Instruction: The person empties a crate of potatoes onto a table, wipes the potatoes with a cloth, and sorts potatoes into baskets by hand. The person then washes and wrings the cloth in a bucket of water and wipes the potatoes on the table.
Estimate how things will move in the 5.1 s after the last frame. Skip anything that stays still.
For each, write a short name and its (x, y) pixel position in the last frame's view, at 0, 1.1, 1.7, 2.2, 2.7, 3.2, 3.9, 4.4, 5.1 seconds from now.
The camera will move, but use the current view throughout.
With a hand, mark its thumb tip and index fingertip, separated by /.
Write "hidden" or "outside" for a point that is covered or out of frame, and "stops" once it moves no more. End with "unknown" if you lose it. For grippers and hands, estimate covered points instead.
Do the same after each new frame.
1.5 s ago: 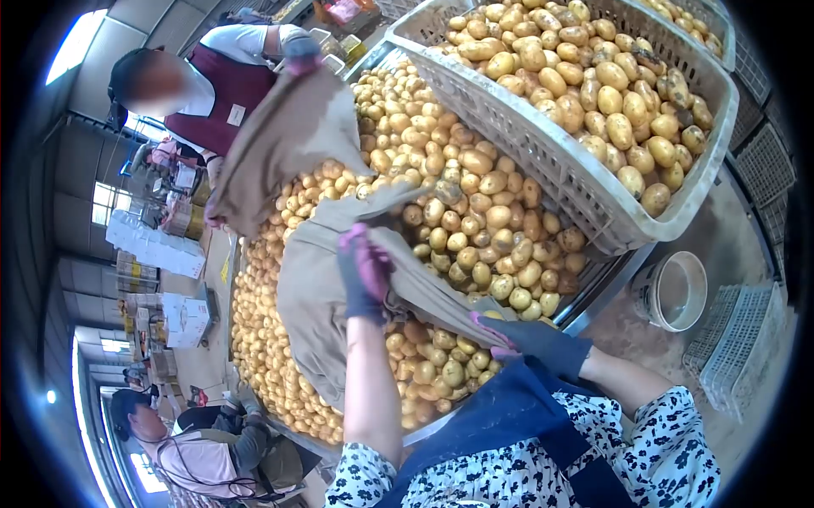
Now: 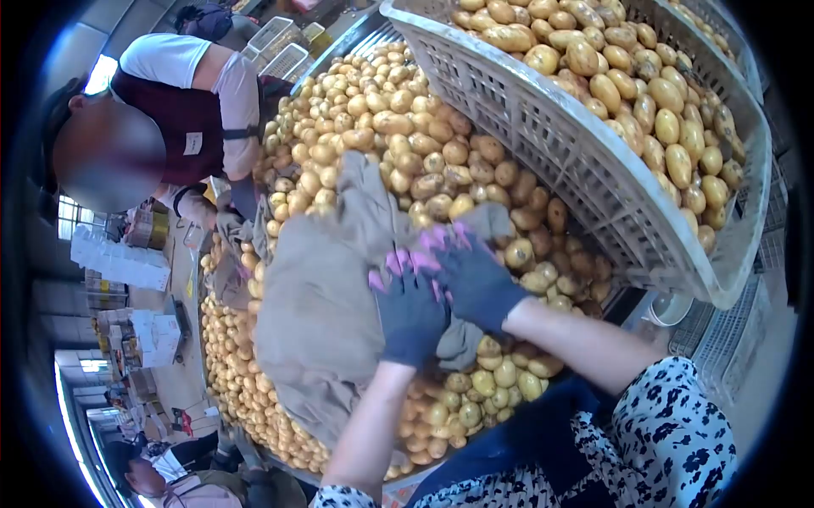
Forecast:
grey-brown cloth: (333, 298) (357, 307) (335, 357) (400, 373) (390, 334) (384, 340) (380, 354) (386, 491) (446, 362)
left hand: (436, 284)/(417, 263) (373, 429)/(344, 423) (292, 483)/(294, 471) (407, 465)/(380, 469) (390, 391)/(379, 388) (450, 435)/(412, 432) (421, 452)/(405, 448) outside (277, 306)/(254, 282)
right hand: (437, 280)/(417, 252) (459, 278)/(447, 262) (587, 211)/(541, 136) (483, 392)/(470, 363) (439, 372)/(418, 341) (492, 371)/(469, 357) (529, 331)/(529, 313) unknown

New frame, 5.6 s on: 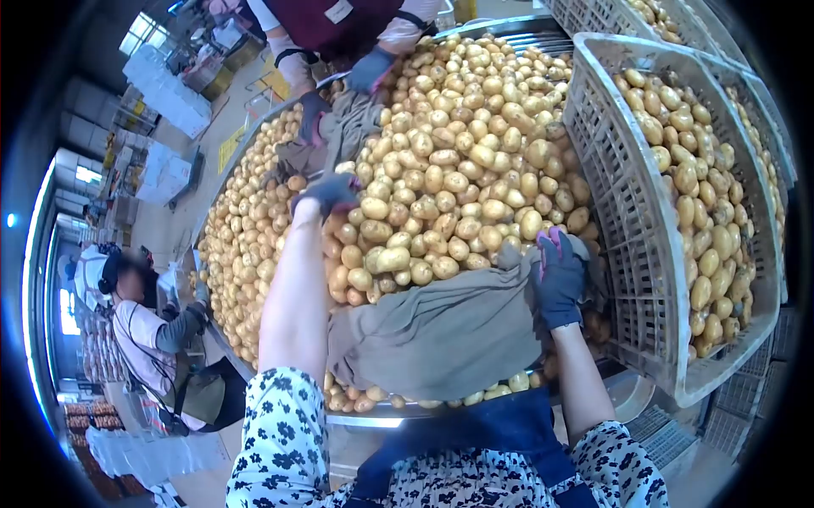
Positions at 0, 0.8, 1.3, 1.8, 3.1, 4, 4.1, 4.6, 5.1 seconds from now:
grey-brown cloth: (439, 333) (463, 333) (463, 333) (463, 333) (415, 348) (428, 338) (427, 342) (420, 362) (351, 327)
oval yellow potato: (343, 198) (379, 316) (344, 397) (324, 335) (463, 345) (463, 345) (463, 345) (456, 362) hidden
left hand: (349, 206)/(355, 186) (382, 348)/(360, 325) (334, 426)/(315, 409) outside (239, 434)/(239, 411) (293, 414)/(285, 405) (316, 371)/(303, 353) (302, 366)/(299, 352) (251, 321)/(234, 309)
right hand: (542, 258)/(542, 237) (384, 366)/(360, 311) (340, 446)/(310, 408) (322, 380)/(294, 330) (519, 296)/(516, 269) (527, 278)/(525, 247) (528, 290)/(526, 254) (561, 285)/(553, 264) (433, 219)/(426, 183)

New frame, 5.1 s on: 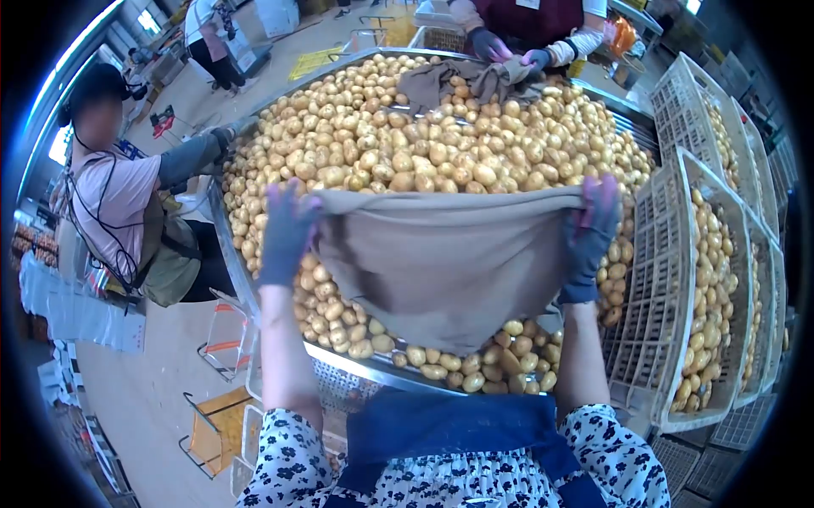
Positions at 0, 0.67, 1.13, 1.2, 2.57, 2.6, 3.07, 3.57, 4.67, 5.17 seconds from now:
grey-brown cloth: (443, 260) (439, 263) (424, 252) (432, 253) (419, 255) (418, 255) (409, 184) (408, 242) (423, 241) (489, 317)
left hand: (310, 210)/(300, 190) (393, 171)/(391, 157) (165, 434)/(155, 441) (177, 412)/(167, 413) (367, 263)/(352, 239) (372, 271)/(358, 247) (383, 171)/(374, 151) (401, 240)/(397, 236) (337, 229)/(340, 221) (250, 276)/(236, 234)
right hand: (578, 204)/(591, 178) (523, 226)/(530, 208) (528, 220)/(537, 199) (534, 220)/(541, 199) (455, 294)/(463, 254) (456, 299)/(463, 260) (430, 168)/(434, 142) (435, 222)/(430, 207) (493, 226)/(494, 218) (689, 190)/(699, 140)

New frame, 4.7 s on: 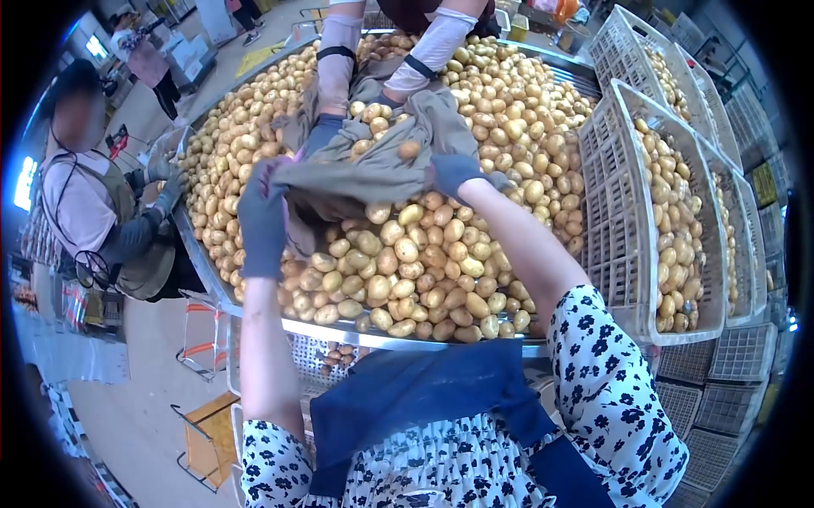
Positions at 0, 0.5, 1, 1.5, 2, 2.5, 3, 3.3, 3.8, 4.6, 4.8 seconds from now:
grey-brown cloth: (362, 178) (387, 151) (431, 251) (423, 257) (417, 257) (357, 247) stops
small yellow potato: hidden hidden hidden hidden hidden (439, 212) (377, 265) (382, 278) (378, 278) (378, 269) (379, 271)
left hand: (280, 175)/(284, 170) (198, 201)/(187, 169) (332, 285)/(320, 255) (390, 268)/(375, 238) (390, 267)/(375, 237) (406, 252)/(396, 225) (390, 278)/(367, 247) (390, 286)/(382, 262) (374, 285)/(372, 262) (363, 276)/(362, 258) (376, 286)/(364, 264)
right hand: (435, 170)/(436, 164) (607, 82)/(610, 42) (530, 246)/(530, 226) (507, 222)/(504, 225) (509, 181)/(505, 170) (458, 201)/(440, 199) (388, 256)/(377, 249) (388, 276)/(379, 262) (385, 276)/(374, 263) (388, 269)/(379, 250) (378, 284)/(373, 258)

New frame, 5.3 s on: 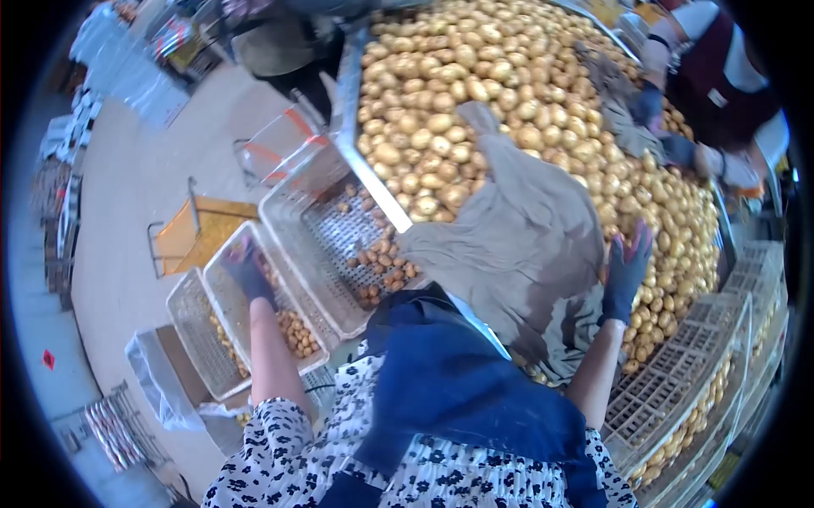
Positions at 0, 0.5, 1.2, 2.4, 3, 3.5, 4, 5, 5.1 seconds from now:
grey-brown cloth: (528, 248) (528, 248) (521, 258) (527, 280) (524, 274) (505, 274) stops
left hand: (240, 239)/(240, 239) (241, 309)/(246, 310) (521, 156)/(527, 139) (508, 267)/(516, 249) (502, 262)/(508, 247) (530, 227)/(529, 222) (526, 198)/(552, 202) (166, 237)/(167, 231) (161, 224)/(167, 203)
right hand: (614, 238)/(637, 220) (594, 243)/(604, 228) (607, 331)/(626, 320) (626, 212)/(620, 207) (585, 193)/(588, 180) (578, 208)/(580, 192) (576, 248)/(579, 207) (531, 257)/(544, 224) (532, 271)/(541, 244)

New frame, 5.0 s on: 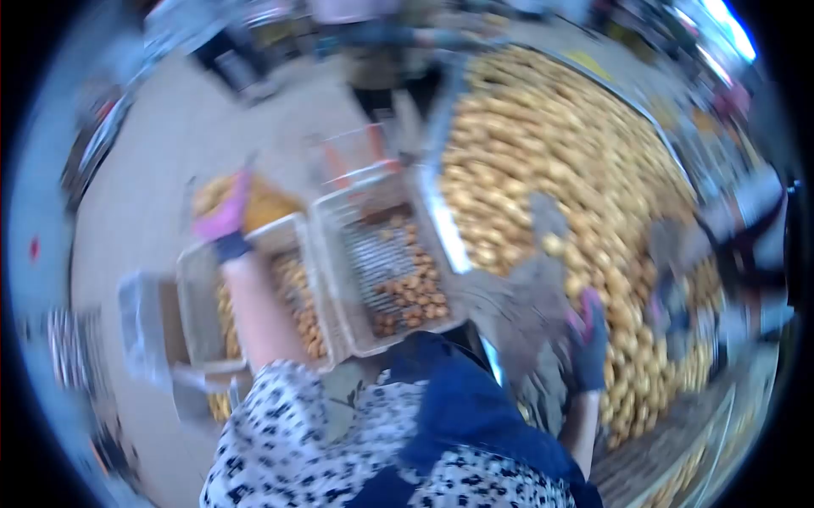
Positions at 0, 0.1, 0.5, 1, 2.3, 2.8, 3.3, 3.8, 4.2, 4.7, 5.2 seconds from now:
grey-brown cloth: (528, 317) (528, 317) (537, 343) (530, 343) (538, 335) stops
handful of small potatoes: hidden hidden hidden hidden (548, 295) (554, 280) (543, 276) (291, 263) hidden hidden hidden
yellow potato: hidden hidden hidden hidden hidden hidden hidden (575, 245) (614, 277) hidden hidden
yellow potato: hidden hidden hidden hidden hidden hidden hidden hidden hidden (517, 250) (529, 229)
left hand: (222, 194)/(223, 189) (230, 179)/(244, 162) (566, 277)/(573, 265) (614, 248)/(621, 248) (568, 267)/(574, 280) (561, 255)/(576, 270) (537, 241)/(566, 254) (302, 261)/(293, 254) (408, 237)/(419, 234) (512, 261)/(521, 234) (530, 243)/(535, 217)
right hand: (569, 319)/(584, 295) (566, 331)/(578, 310) (600, 398)/(608, 387) (586, 412)/(601, 401) (599, 273)/(603, 272) (621, 270)/(624, 267) (599, 259)/(606, 244) (578, 258)/(585, 241) (604, 287)/(620, 260) (604, 356)/(617, 343) (603, 317)/(620, 304)

